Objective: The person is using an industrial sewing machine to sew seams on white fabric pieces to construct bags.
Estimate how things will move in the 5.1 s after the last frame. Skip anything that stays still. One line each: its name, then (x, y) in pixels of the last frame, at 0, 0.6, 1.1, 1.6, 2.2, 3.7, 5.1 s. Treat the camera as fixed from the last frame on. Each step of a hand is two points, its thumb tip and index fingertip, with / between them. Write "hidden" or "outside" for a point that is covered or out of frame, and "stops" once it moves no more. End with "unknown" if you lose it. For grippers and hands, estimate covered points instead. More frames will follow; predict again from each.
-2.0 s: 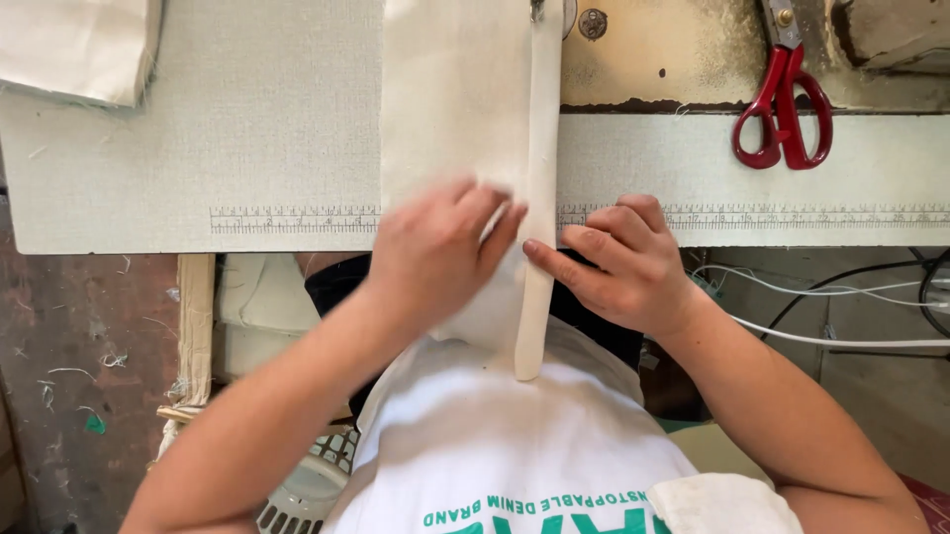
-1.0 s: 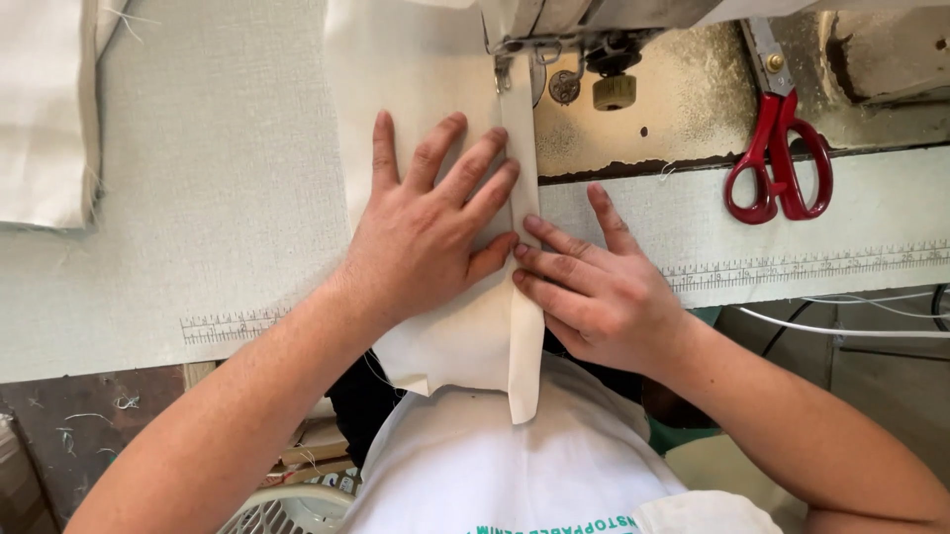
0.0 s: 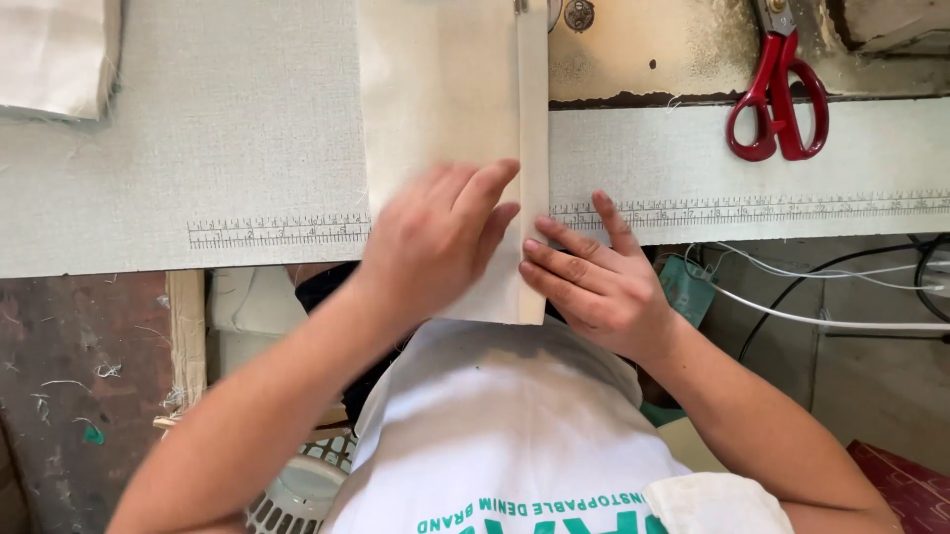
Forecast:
white fabric piece: (454, 126) (459, 75) (453, 59) (451, 71) (452, 64) outside hidden
left hand: (512, 203)/(510, 169) (540, 191)/(520, 130) (523, 190)/(514, 121) (532, 217)/(521, 131) (543, 204)/(529, 126) (519, 182)/(506, 86) unknown
right hand: (538, 276)/(521, 268) (550, 245)/(532, 237) (548, 223)/(543, 221) (557, 251)/(525, 235) (566, 244)/(531, 241) (561, 190)/(523, 177) outside

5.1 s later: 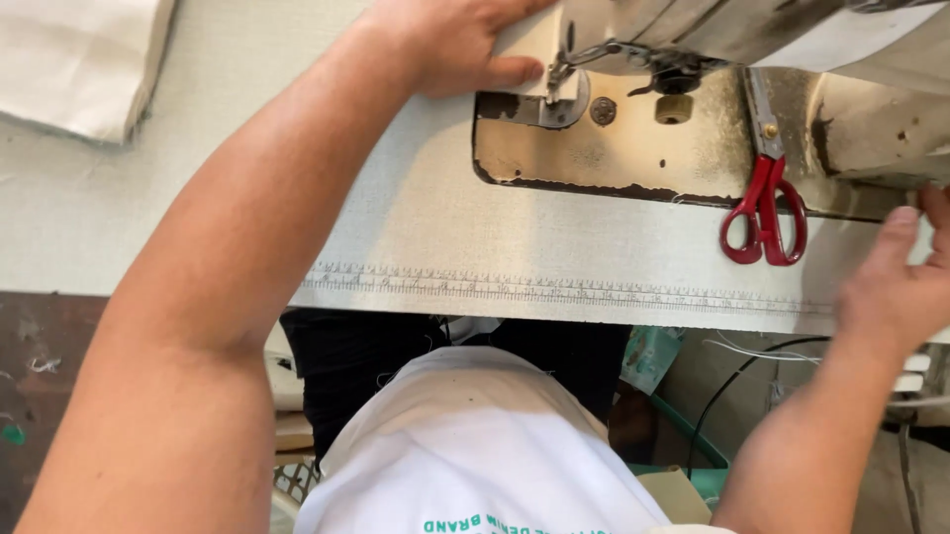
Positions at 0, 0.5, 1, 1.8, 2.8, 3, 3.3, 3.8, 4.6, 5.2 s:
white fabric piece: (77, 62) (113, 51) (184, 163) (478, 244) (465, 254) (454, 248) (450, 243) (458, 239) (453, 237) (473, 236)
right hand: (918, 208)/(928, 210) (613, 308)/(608, 292) (615, 276)/(611, 258) (608, 208)/(610, 155) (647, 246)/(646, 228) (653, 261)/(655, 260) (646, 261)/(647, 251) (652, 251)/(651, 248) (619, 337)/(615, 299) (525, 365)/(515, 347)

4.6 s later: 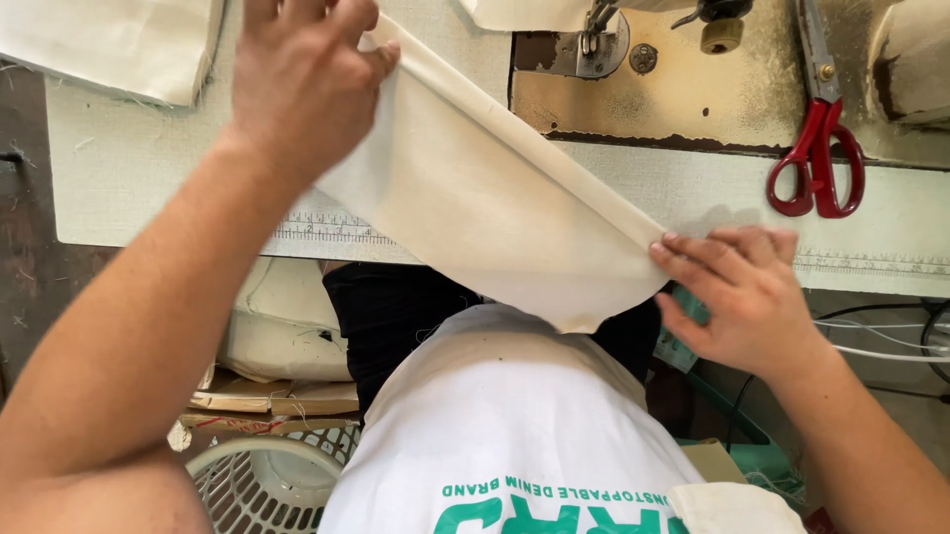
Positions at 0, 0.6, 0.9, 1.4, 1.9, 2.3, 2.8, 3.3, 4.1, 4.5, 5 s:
white fabric piece: (490, 193) (512, 190) (508, 173) (508, 154) (504, 150) (508, 167) (506, 197) (510, 198) (512, 202) (521, 189) (526, 152)
left hand: (406, 53)/(355, 53) (580, 205)/(588, 116) (578, 197)/(589, 104) (582, 160)/(587, 68) (584, 148)/(593, 53) (549, 287)/(528, 267) (546, 311)/(551, 320) (573, 222)/(556, 177) (600, 144)/(616, 71) (594, 233)/(599, 161) (595, 188)/(597, 114)
right hand: (658, 291)/(655, 252) (562, 315)/(552, 299) (573, 178)/(589, 103) (578, 136)/(591, 74) (936, 146)/outside (691, 307)/(684, 291) (596, 268)/(581, 261) (588, 289)/(566, 278) (589, 295)/(551, 281) (587, 302)/(565, 287) (595, 245)/(572, 235)

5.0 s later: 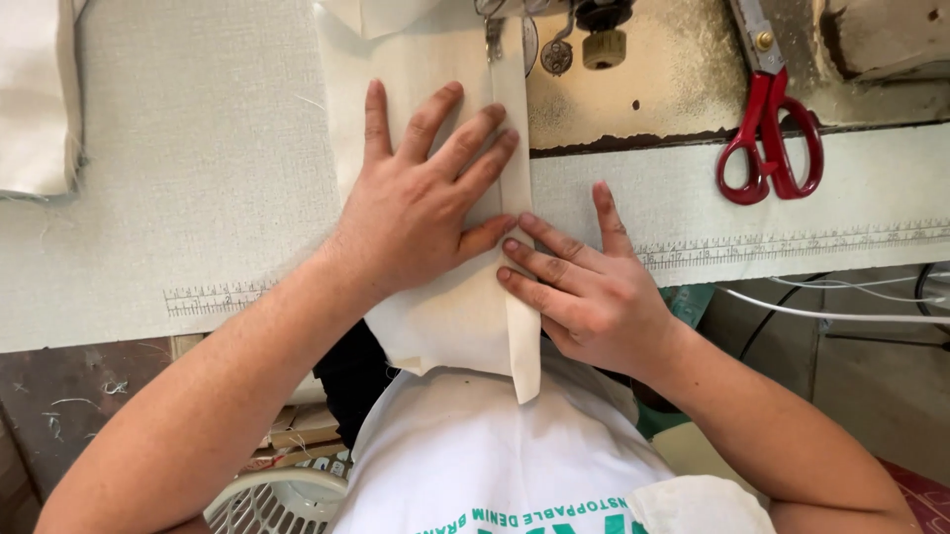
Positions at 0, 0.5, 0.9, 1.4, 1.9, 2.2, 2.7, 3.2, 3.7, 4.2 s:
white fabric piece: (438, 193) (440, 203) (460, 205) (431, 193) (435, 194) (433, 185) (432, 154) stops
left hand: (521, 220)/(513, 136) (568, 398)/(521, 393) (509, 452)/(510, 427) (505, 306)/(525, 289) (502, 266)/(501, 207) (515, 285)/(513, 203) (513, 232)/(506, 148) (520, 261)/(509, 161) (528, 274)/(511, 163) (524, 277)/(509, 165)
right hand: (527, 284)/(501, 276) (530, 293)/(515, 271) (541, 302)/(517, 298) (528, 325)/(522, 303) (527, 350)/(503, 334) (526, 351)/(505, 334) (519, 288)/(499, 277) (546, 316)/(526, 306) (527, 306)/(528, 310) (551, 311)/(515, 300)

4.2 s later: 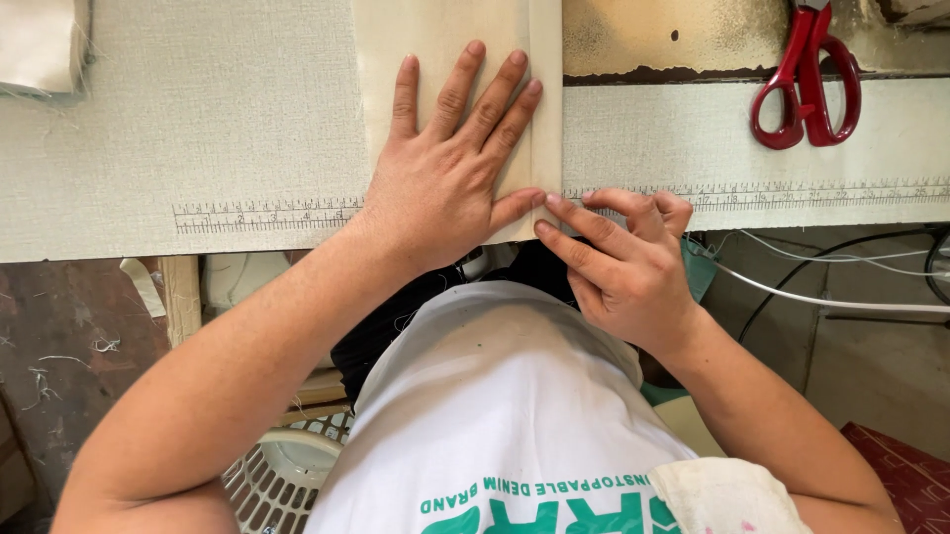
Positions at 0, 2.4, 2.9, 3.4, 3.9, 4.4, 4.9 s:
white fabric piece: (460, 82) outside outside stops
white fabric piece: (40, 44) (40, 44) (228, 98) (364, 137) (467, 167) (464, 165) (466, 174)
left hand: (548, 202)/(539, 83) outside unknown
right hand: (573, 239)/(538, 226) (861, 318)/(835, 311) unknown

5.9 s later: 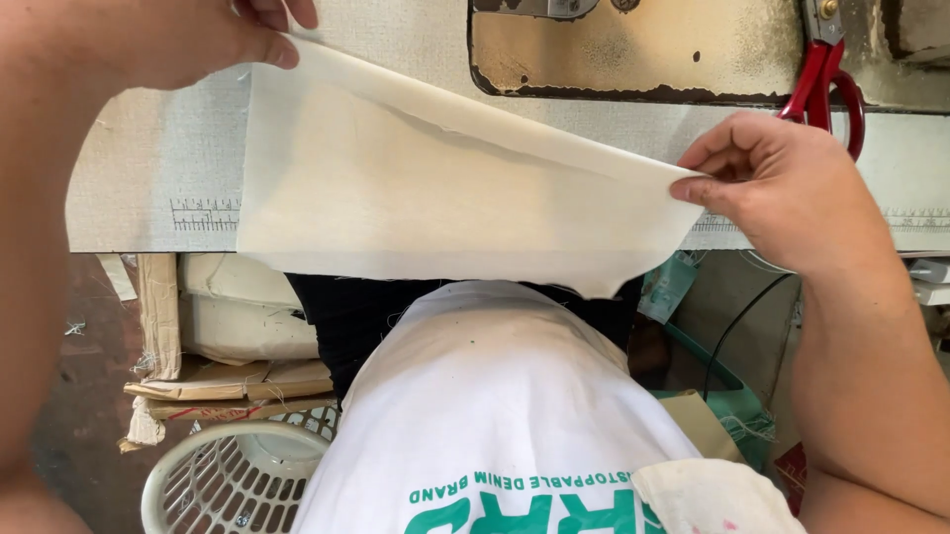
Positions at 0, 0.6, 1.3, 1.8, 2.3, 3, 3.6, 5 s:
white fabric piece: (453, 181) (474, 206) (448, 189) (472, 165) (472, 166) (469, 144) (470, 123) (479, 144)
left hand: (291, 50)/(307, 37) (289, 55)/(308, 62) (406, 112)/(337, 101) (549, 172)/(546, 51) (562, 183)/(559, 67) (565, 175)/(561, 65) (564, 143)/(558, 35) (537, 290)/(526, 278)
right hand: (672, 192)/(682, 177) (693, 180)/(684, 168) (635, 269)/(623, 265) (502, 303)/(497, 299) (551, 139)/(574, 76) (567, 103)/(577, 45) (569, 62)/outside (643, 241)/(638, 236)

